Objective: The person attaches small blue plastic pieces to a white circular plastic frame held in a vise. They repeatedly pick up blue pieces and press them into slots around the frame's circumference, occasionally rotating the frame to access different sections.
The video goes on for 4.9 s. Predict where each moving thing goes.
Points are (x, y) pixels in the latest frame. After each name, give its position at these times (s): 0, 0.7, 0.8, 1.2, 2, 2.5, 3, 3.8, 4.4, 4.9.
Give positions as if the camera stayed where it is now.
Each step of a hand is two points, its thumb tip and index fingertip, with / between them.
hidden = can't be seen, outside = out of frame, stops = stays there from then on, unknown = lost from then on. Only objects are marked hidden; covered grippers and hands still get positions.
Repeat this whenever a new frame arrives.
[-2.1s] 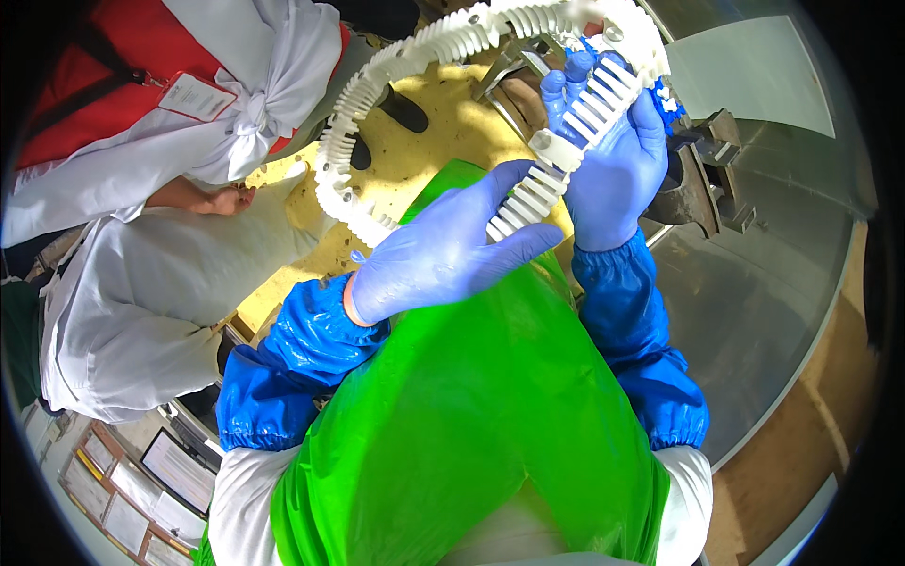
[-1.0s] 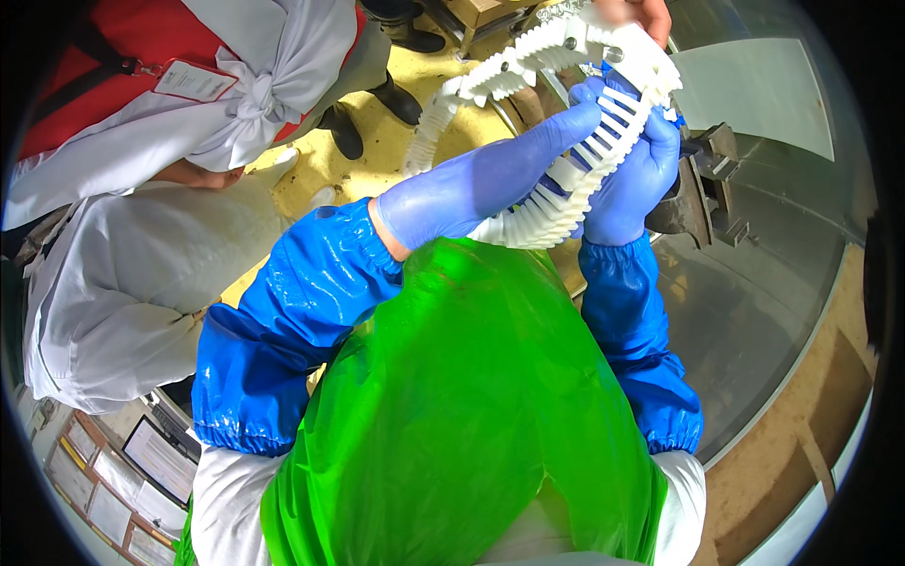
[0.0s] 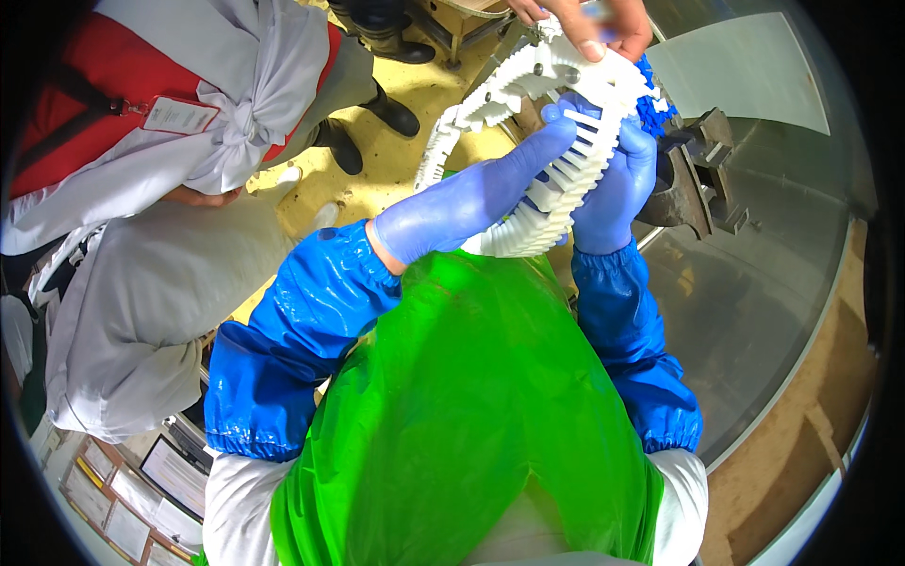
white plastic slotted chain loop: (573, 167) (573, 165) (566, 143) (496, 140) (548, 109) (607, 34) (648, 10) outside outside outside
left hand: (551, 141)/(566, 139) (544, 228)/(554, 191) (545, 227)/(548, 195) (475, 217)/(465, 174) (433, 136)/(405, 100) (568, 102)/(575, 24) outside unknown
right hand: (617, 124)/(584, 88) (634, 129)/(589, 92) (627, 133)/(589, 89) (550, 158)/(527, 138) (639, 99)/(606, 63) (718, 84)/(647, 39) (781, 73)/(726, 10) unknown

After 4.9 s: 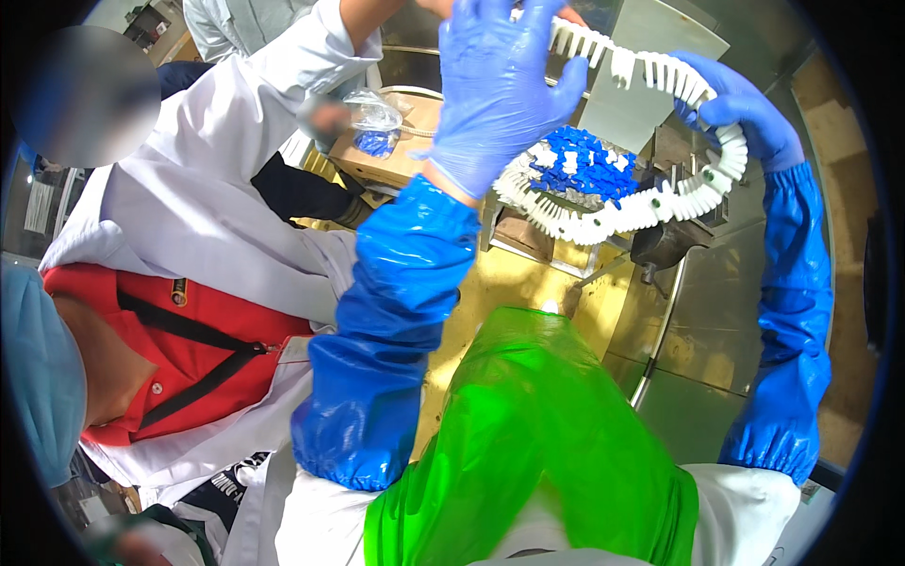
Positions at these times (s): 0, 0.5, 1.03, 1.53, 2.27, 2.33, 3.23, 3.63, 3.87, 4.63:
white plastic slotted chain loop: (622, 120) (646, 118) (725, 186) (742, 225) (707, 214) (705, 217) (693, 216) (687, 220) (680, 220) (677, 219)
left hand: (579, 51)/(550, 6) (633, 93)/(648, 55) (722, 175)/(725, 141) (739, 228)/(735, 198) (704, 182)/(708, 155) (699, 185)/(703, 157) (686, 191)/(691, 165) (681, 201)/(681, 170) (674, 197)/(673, 167) (682, 202)/(675, 169)
right hand: (711, 108)/(657, 67) (707, 159)/(678, 92) (755, 226)/(733, 158) (750, 240)/(746, 211) (730, 195)/(725, 182) (727, 197)/(721, 186) (709, 201)/(708, 180) (699, 204)/(700, 179) (692, 206)/(697, 177) (690, 202)/(694, 182)

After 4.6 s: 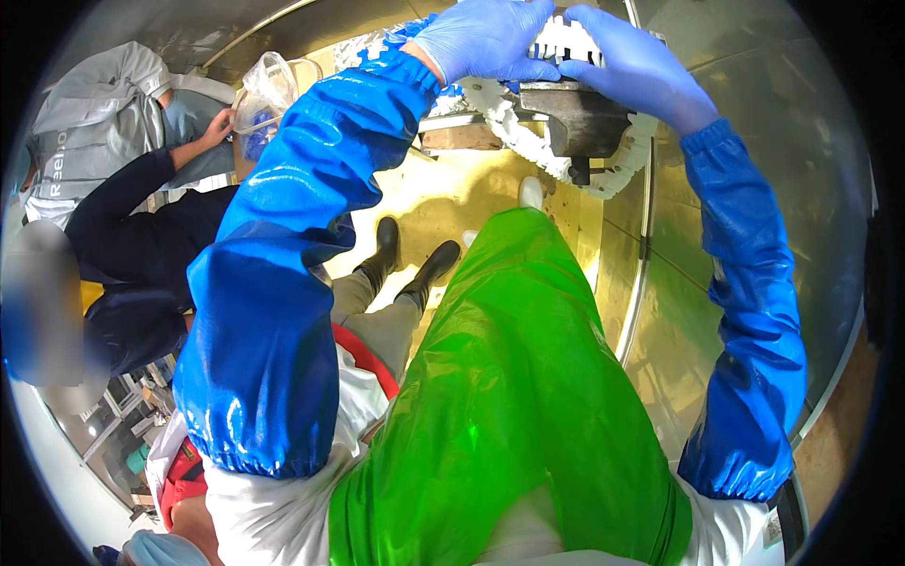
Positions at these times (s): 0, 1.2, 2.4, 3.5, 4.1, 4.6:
white plastic slotted chain loop: (566, 96) (596, 101) (577, 95) (578, 98) (572, 95) (574, 104)
left hand: (563, 68)/(535, 21) (601, 74)/(559, 29) (569, 69)/(544, 18) (577, 75)/(547, 39) (576, 74)/(548, 39) (583, 74)/(552, 33)
right hand: (574, 65)/(575, 27) (614, 69)/(592, 39) (572, 68)/(572, 22) (571, 65)/(573, 22) (568, 67)/(575, 24) (577, 67)/(577, 21)

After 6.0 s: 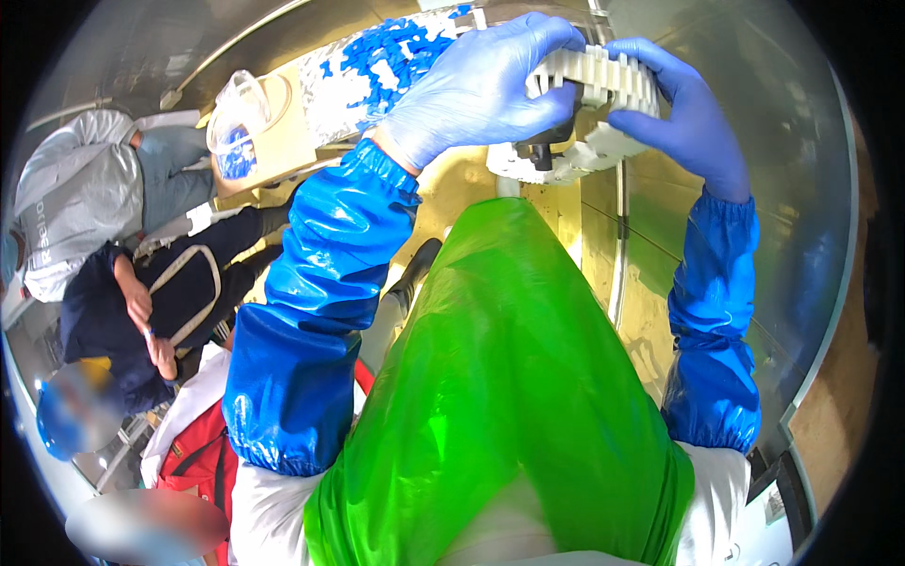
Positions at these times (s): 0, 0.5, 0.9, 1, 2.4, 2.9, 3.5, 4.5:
white plastic slotted chain loop: (588, 91) (610, 91) (605, 92) (604, 91) (599, 110) (610, 96) (600, 87) (526, 162)
left hand: (573, 93)/(573, 44) (602, 34)/(584, 12) (591, 41)/(572, 24) (594, 48)/(573, 29) (610, 54)/(591, 35) (609, 47)/(592, 26) (600, 34)/(591, 16) (509, 189)/(507, 152)
right hand: (616, 117)/(604, 55) (634, 55)/(623, 13) (623, 56)/(612, 16) (621, 56)/(610, 16) (615, 59)/(618, 32) (630, 48)/(623, 14) (617, 32)/(606, 5) (549, 187)/(533, 124)

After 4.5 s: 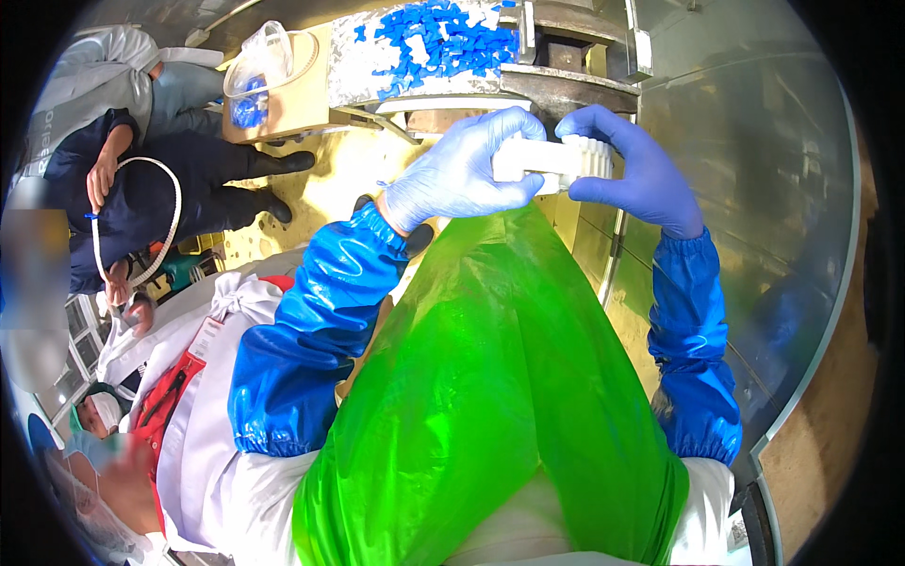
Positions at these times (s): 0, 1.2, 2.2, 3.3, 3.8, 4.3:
white plastic slotted chain loop: (554, 160) (519, 87) (508, 110) (524, 102) (519, 89) (527, 85)
left hand: (533, 181)/(539, 147) (465, 107)/(506, 48) (474, 103)/(484, 63) (518, 88)/(529, 45) (513, 47)/outside (519, 38)/outside
right hand: (572, 187)/(567, 126) (563, 100)/(556, 67) (575, 64)/(560, 44) (568, 54)/(565, 47) (558, 27)/(560, 35) (564, 17)/(565, 22)

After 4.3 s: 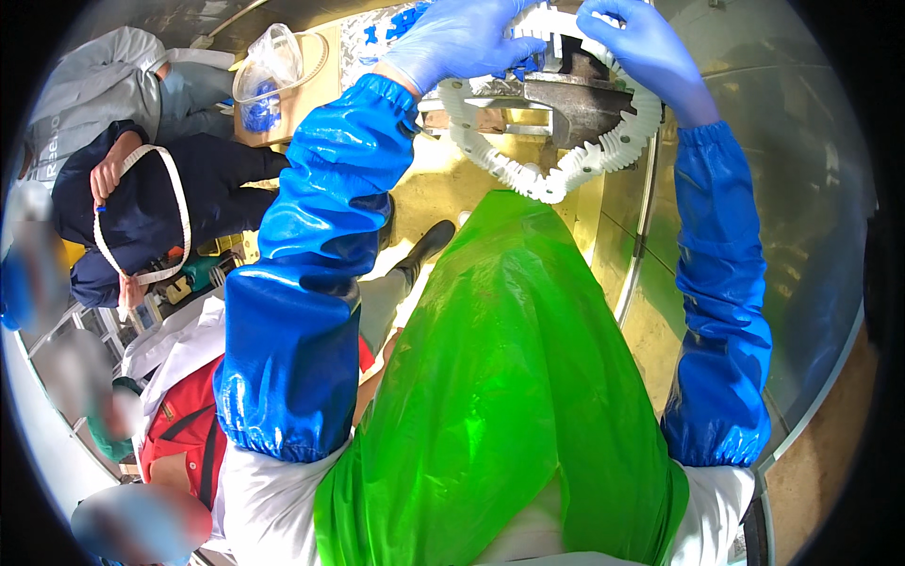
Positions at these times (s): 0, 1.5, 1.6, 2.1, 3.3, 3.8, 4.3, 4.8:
white plastic slotted chain loop: (552, 93) (559, 100) (561, 103) (563, 105) (565, 95) (567, 93) (566, 99) (571, 101)
left hand: (542, 44)/outside (540, 55)/(538, 1) (540, 57)/(537, 2) (542, 40)/(546, 5) (551, 45)/outside (565, 64)/(536, 9) (573, 70)/(538, 4) (579, 69)/(547, 25)
right hand: (588, 20)/(588, 25) (576, 31)/(576, 33) (574, 31)/(573, 34) (587, 27)/(587, 28) (575, 30)/(582, 23) (557, 54)/(573, 31) (572, 68)/(584, 35) (574, 68)/(582, 31)

